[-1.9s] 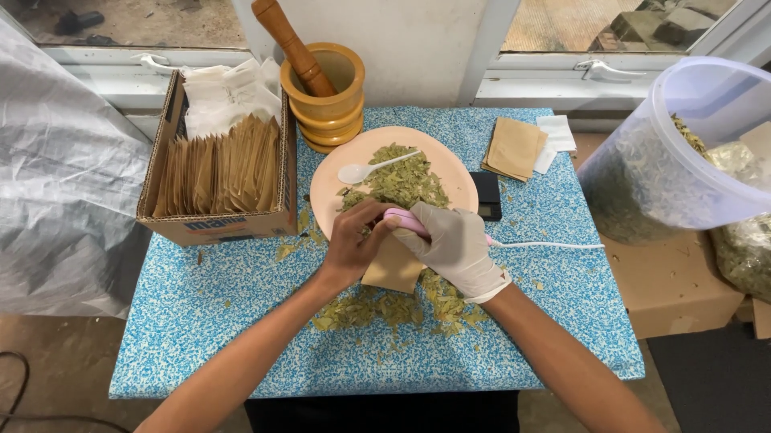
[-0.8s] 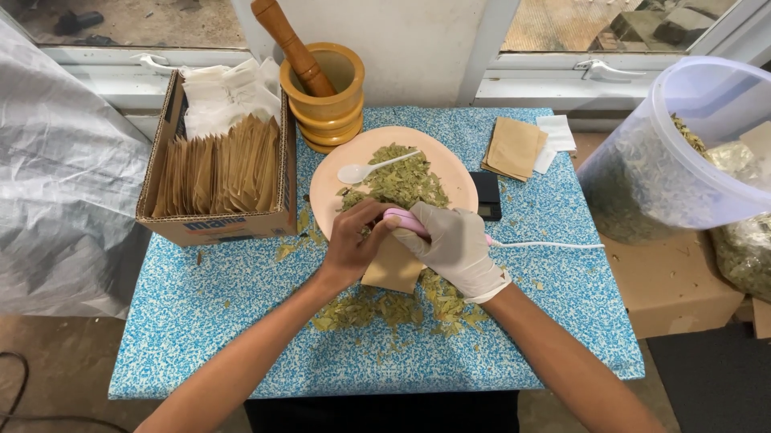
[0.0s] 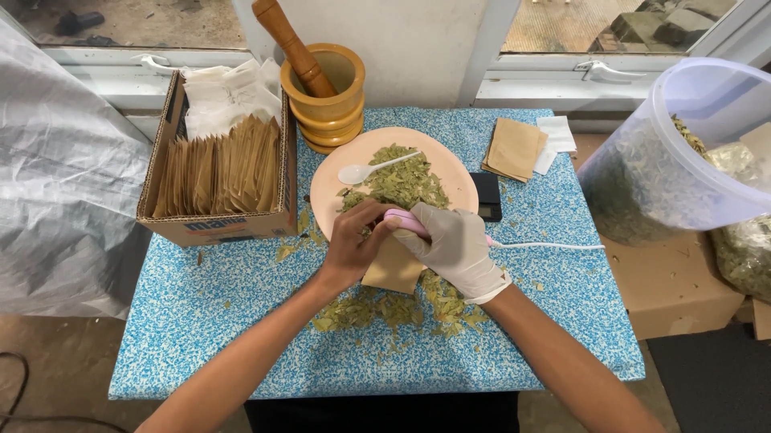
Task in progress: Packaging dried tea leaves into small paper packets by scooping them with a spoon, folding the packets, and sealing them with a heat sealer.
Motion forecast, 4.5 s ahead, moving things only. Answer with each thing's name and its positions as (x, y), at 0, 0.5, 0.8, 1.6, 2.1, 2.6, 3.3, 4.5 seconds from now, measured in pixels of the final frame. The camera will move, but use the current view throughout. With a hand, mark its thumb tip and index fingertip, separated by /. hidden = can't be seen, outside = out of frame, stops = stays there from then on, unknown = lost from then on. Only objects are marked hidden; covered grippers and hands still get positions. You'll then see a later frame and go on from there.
pink handheld heat sealer: (411, 224) (411, 223) (411, 223) (411, 223) (413, 221) (423, 209) (456, 206) (448, 221)
brown paper packet: (394, 263) (394, 263) (394, 263) (394, 262) (395, 260) (399, 245) (383, 205) (400, 224)
left hand: (396, 214)/(404, 211) (397, 216)/(404, 212) (397, 216)/(404, 211) (397, 214)/(404, 211) (394, 213)/(403, 207) (403, 223)/(400, 232) (376, 198)/(381, 199) (396, 220)/(396, 223)
right hand: (397, 230)/(418, 232) (397, 232)/(418, 233) (397, 231)/(418, 233) (396, 231)/(417, 232) (399, 226)/(415, 228) (404, 213)/(414, 205) (437, 194)/(457, 188) (433, 199)/(435, 203)

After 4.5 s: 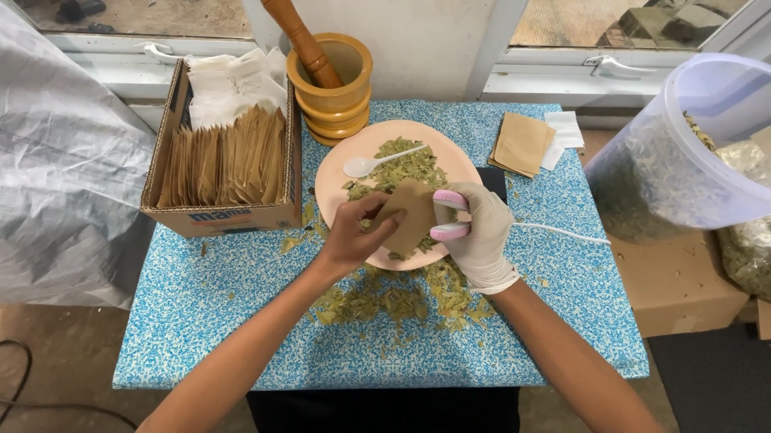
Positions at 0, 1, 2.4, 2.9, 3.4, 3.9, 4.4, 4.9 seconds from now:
pink handheld heat sealer: (455, 215) (460, 220) (449, 197) (443, 202) (445, 204) (446, 203) (447, 202) (441, 209)
brown paper packet: (407, 218) (387, 204) (373, 174) (386, 186) (394, 197) stops
left hand: (404, 214)/(403, 217) (382, 190)/(394, 189) (376, 184)/(380, 171) (390, 198)/(390, 173) (400, 212)/(401, 187) (402, 214)/(404, 190) (406, 216)/(408, 193) (399, 220)/(382, 163)
right hand: (440, 194)/(443, 197) (451, 189)/(450, 192) (438, 210)/(448, 186) (428, 206)/(431, 201) (429, 200)/(432, 201) (431, 198)/(434, 200) (431, 199)/(436, 201) (421, 206)/(431, 204)

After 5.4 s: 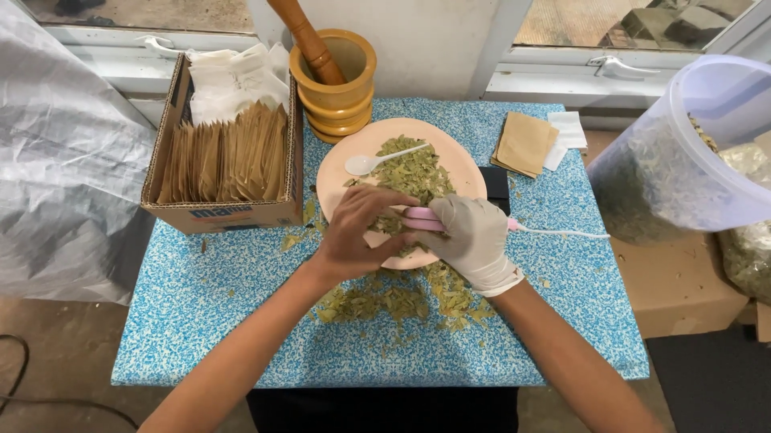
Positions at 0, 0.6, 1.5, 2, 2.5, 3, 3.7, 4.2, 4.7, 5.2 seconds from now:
pink handheld heat sealer: (428, 219) (423, 220) (419, 222) (419, 219) (423, 215) (431, 209) (439, 201) stops
brown paper packet: (392, 210) (388, 214) (384, 216) (385, 216) (389, 210) (390, 215) (400, 209) (400, 201) (407, 212) (409, 218)
left hand: (418, 237)/(417, 198) (411, 224)/(415, 203) (414, 233)/(412, 209) (418, 228)/(413, 210) (416, 225)/(415, 205) (396, 200)/(392, 194) (400, 203)/(377, 227) (395, 196)/(367, 222) (413, 207)/(395, 229) (411, 218)/(411, 224)
right hand: (410, 226)/(434, 217) (405, 228)/(427, 216) (405, 228)/(421, 218) (410, 225)/(428, 224) (410, 220)/(430, 222) (418, 212)/(429, 216) (425, 206)/(430, 199) (422, 210)/(439, 187) (419, 213)/(432, 194) (422, 207)/(428, 202)

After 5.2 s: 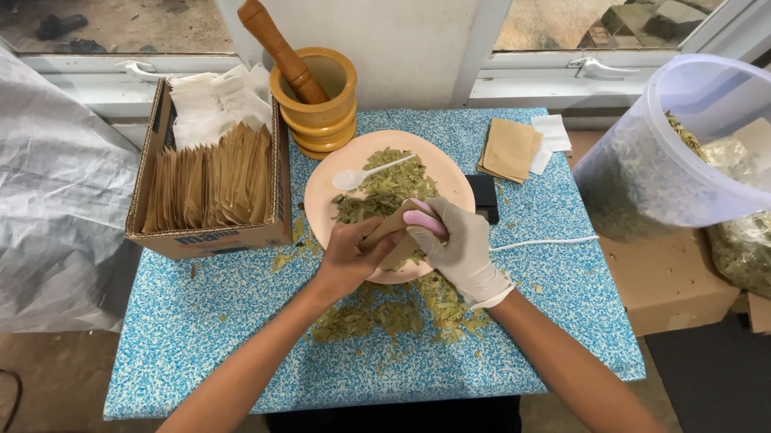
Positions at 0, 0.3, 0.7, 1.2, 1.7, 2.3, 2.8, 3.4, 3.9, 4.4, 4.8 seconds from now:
pink handheld heat sealer: (426, 219) (426, 217) (430, 218) (435, 214) (439, 213) (449, 207) (450, 205) (450, 205) (436, 207) (428, 206) (427, 208)
left hand: (397, 235)/(398, 240) (399, 235)/(398, 241) (397, 234)/(393, 226) (345, 203)/(362, 192) (355, 223)/(372, 204) (369, 245)/(383, 220) (374, 249)/(384, 222) (359, 221)/(380, 223) (389, 231)/(375, 243) (398, 239)/(373, 253) (396, 238)/(373, 256)
right hand: (408, 222)/(413, 217) (408, 218)/(408, 218) (416, 217)/(414, 220) (425, 216)/(420, 216) (426, 212)/(425, 207) (437, 203)/(434, 205) (438, 199)/(437, 204) (438, 199)/(436, 207) (421, 208)/(431, 217) (414, 211)/(432, 223) (412, 209)/(430, 220)

